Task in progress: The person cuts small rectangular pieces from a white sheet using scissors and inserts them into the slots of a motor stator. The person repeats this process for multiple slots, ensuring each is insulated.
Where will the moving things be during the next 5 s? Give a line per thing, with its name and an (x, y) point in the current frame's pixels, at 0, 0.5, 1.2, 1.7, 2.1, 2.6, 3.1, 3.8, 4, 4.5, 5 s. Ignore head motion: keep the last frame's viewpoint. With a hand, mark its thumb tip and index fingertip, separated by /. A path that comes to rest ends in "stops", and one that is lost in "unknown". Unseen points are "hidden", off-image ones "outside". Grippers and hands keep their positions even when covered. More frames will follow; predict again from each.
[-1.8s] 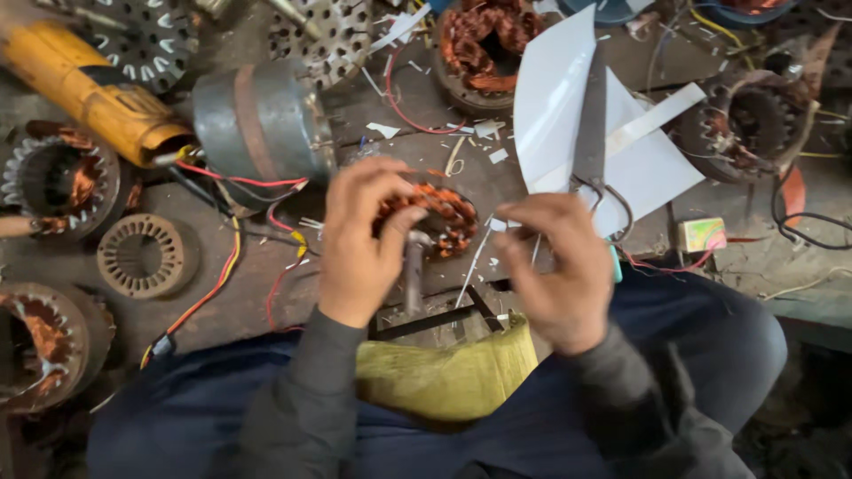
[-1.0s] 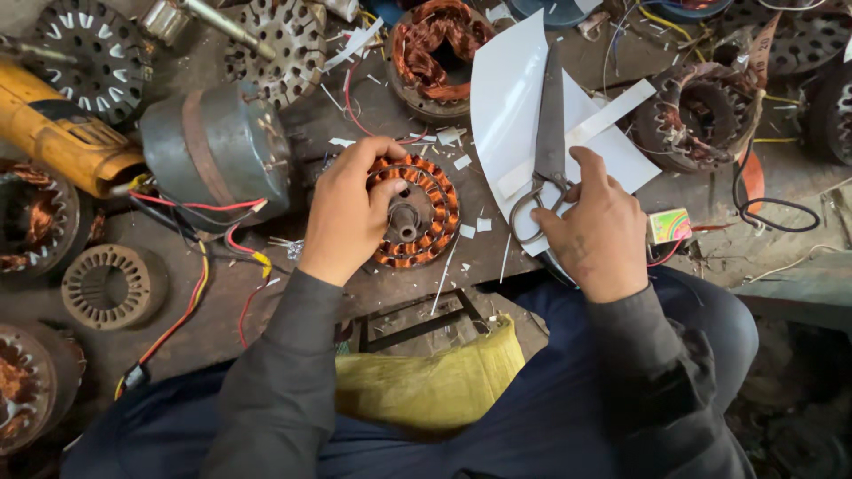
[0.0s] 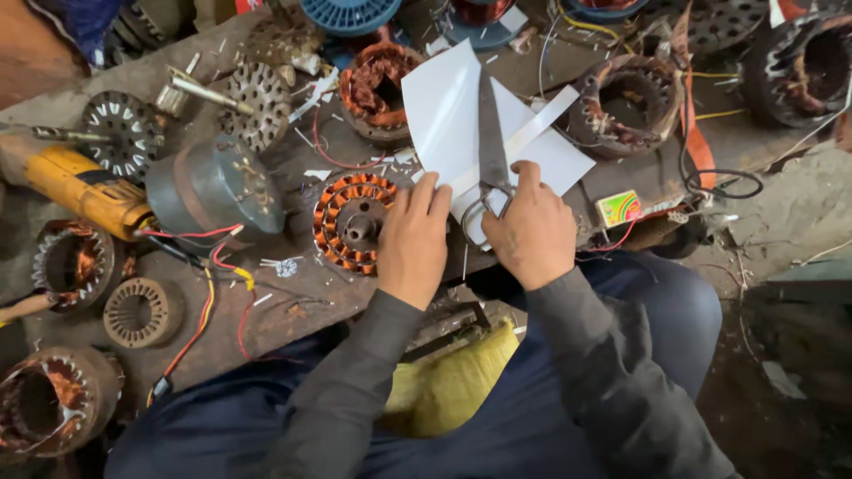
large metal scissors: (493, 160) (542, 188) (499, 229) (491, 229) (484, 231) (439, 268) (431, 281) (434, 280) (436, 278) (514, 159) (484, 154)
long white paper strip: (516, 141) (477, 127) (507, 123) (500, 125) (519, 135) stops
small white paper piece: hidden hidden hidden hidden (450, 142) (383, 198) (370, 205) (364, 212) (369, 213) (326, 262) (354, 296)
left hand: (435, 219)/(444, 188) (434, 150)/(435, 139) (466, 134)/(468, 121) (460, 139)/(459, 127) (440, 146)/(444, 132) (379, 214)/(361, 182) (365, 217)/(356, 199) (362, 226)/(355, 202) (364, 228)/(357, 204) (327, 274)/(320, 243) (352, 309)/(346, 294)
right hand: (490, 212)/(520, 168) (536, 244)/(518, 210) (486, 297)/(482, 242) (479, 297)/(474, 243) (475, 300)/(469, 252) (446, 360)/(435, 293) (437, 361)/(429, 296) (435, 355)/(430, 302) (436, 349)/(433, 297) (508, 193)/(547, 159) (479, 205)/(504, 184)

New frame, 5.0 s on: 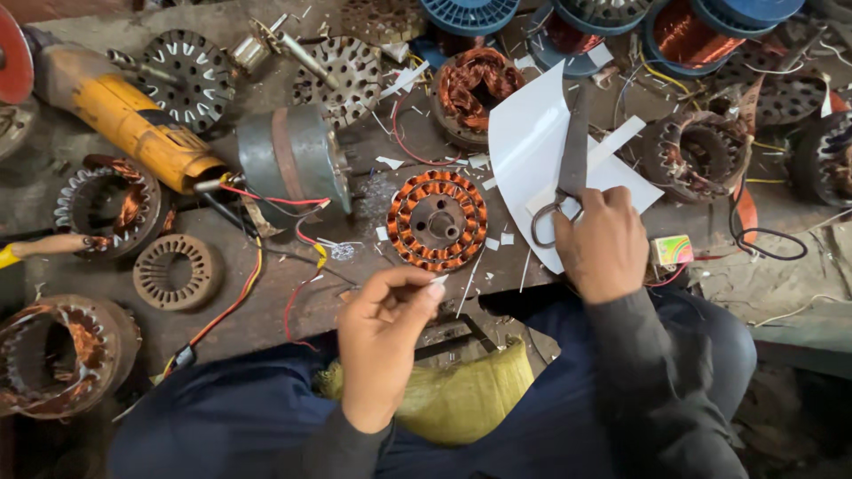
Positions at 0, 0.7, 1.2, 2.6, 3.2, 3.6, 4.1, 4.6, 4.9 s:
copper-wound stator with steel shaft: (437, 221) (437, 221) (437, 221) (437, 221) (437, 221) (437, 221) (445, 224) (451, 266) (450, 269)
small white paper piece: (439, 279) (478, 300) (467, 300) (474, 297) (477, 302) (513, 274) (529, 234) (484, 268) (473, 267)
left hand: (436, 292)/(431, 276) (467, 307)/(470, 296) (457, 300)/(458, 292) (463, 303)/(467, 293) (467, 304)/(462, 299) (420, 219)/(415, 208) (458, 184)/(444, 164) (455, 278)/(443, 245) (459, 282)/(442, 249)
right hand: (554, 214)/(581, 199) (489, 304)/(490, 295) (480, 306)/(482, 290) (487, 311)/(482, 295) (486, 311)/(488, 295) (526, 278)/(526, 266) (534, 239)/(538, 224) (490, 280)/(496, 271) (481, 278)/(483, 268)

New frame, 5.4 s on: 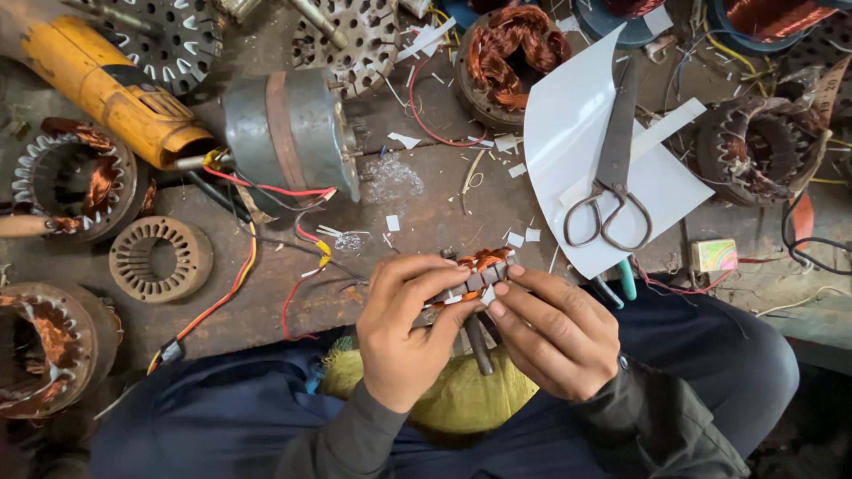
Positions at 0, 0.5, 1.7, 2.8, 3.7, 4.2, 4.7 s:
small white paper piece: (489, 295) (489, 295) (491, 295) (501, 290) stops
right hand: (504, 316)/(501, 300) (501, 316)/(500, 301) (503, 312)/(503, 301) (512, 300)/(519, 288) (501, 307)/(510, 292) (507, 299)/(518, 285) (515, 299)/(516, 287)

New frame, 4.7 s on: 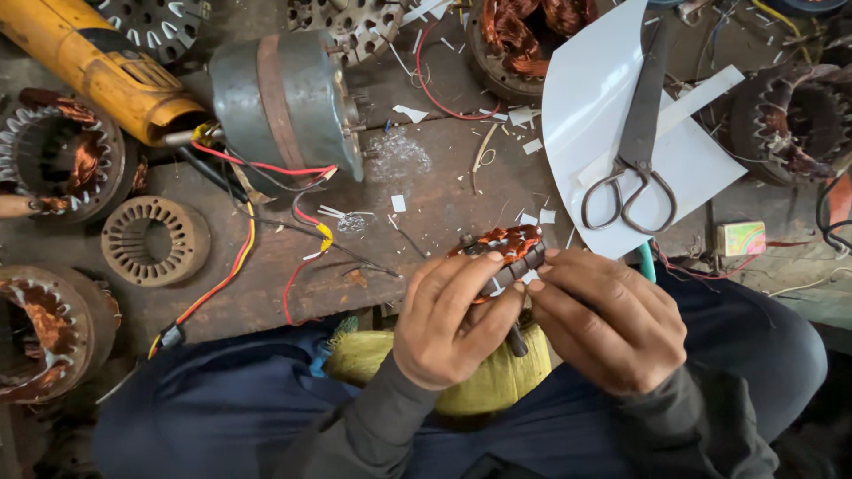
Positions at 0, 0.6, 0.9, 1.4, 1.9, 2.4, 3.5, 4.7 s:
small white paper piece: (528, 277) (548, 271) (569, 260) (586, 261) (529, 283) (518, 279) (528, 276) (526, 264)
left hand: (505, 295)/(513, 280) (511, 293)/(510, 283) (499, 284)/(502, 279) (482, 275)/(494, 269) (489, 278)/(498, 276) (491, 287)/(500, 280) (502, 288)/(515, 281) (482, 283)/(504, 241)
right hand: (537, 290)/(541, 279) (555, 272)/(571, 267) (576, 257)/(581, 248) (595, 272)/(613, 261) (546, 297)/(543, 288) (531, 302)/(527, 284) (536, 287)/(540, 274) (553, 291)/(540, 266)

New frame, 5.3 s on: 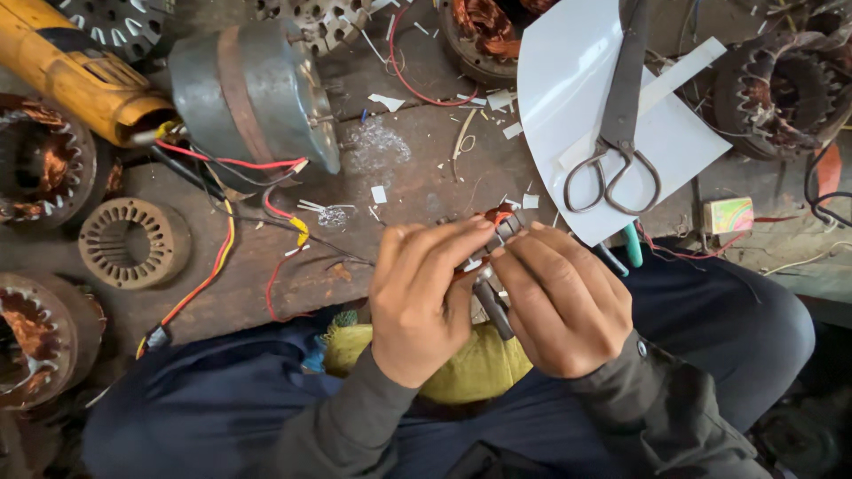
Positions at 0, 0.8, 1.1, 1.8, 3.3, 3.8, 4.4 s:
copper-wound stator with steel shaft: (485, 242) (459, 258) (458, 269) (474, 278) (458, 244) (466, 239) (470, 239)
small white paper piece: (497, 253) (470, 268) (463, 286) (478, 306) (472, 251) (482, 246) (489, 247)
left hand: (460, 267)/(484, 226) (479, 290)/(461, 213) (479, 310)/(474, 220) (488, 325)/(502, 244) (458, 261)/(449, 207) (453, 253)/(463, 206) (460, 253)/(467, 211)
right hand: (516, 278)/(507, 243) (492, 281)/(500, 246) (502, 288)/(500, 270) (507, 294)/(511, 288) (471, 261)/(496, 244) (486, 254)/(498, 241) (491, 247)/(503, 242)

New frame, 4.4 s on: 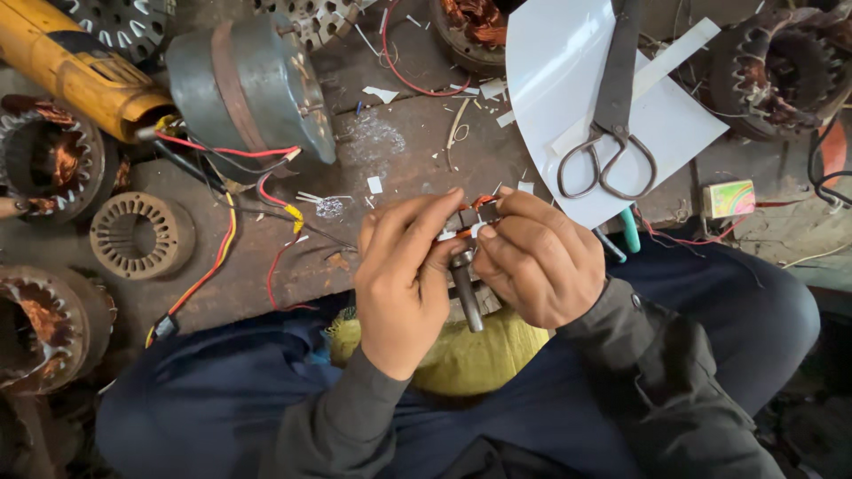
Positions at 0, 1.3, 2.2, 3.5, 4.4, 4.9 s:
copper-wound stator with steel shaft: (461, 224) (470, 229) (474, 170) (552, 311) stops
large metal scissors: (612, 106) (612, 106) (628, 95) (823, 103) (602, 183) (601, 177)
long white paper strip: (640, 81) (640, 81) (640, 81) (719, 23) (714, 41) (742, 29)
left hand: (450, 238)/(454, 193) (451, 220)/(456, 173) (409, 118)/(405, 94) (607, 109)/(628, 80) (630, 73)/(623, 39) (626, 71)/(615, 42)
right hand: (481, 231)/(490, 224) (488, 233)/(505, 221) (640, 124)/(647, 118) outside/(731, 137) (583, 295)/(571, 202) (571, 281)/(571, 200)

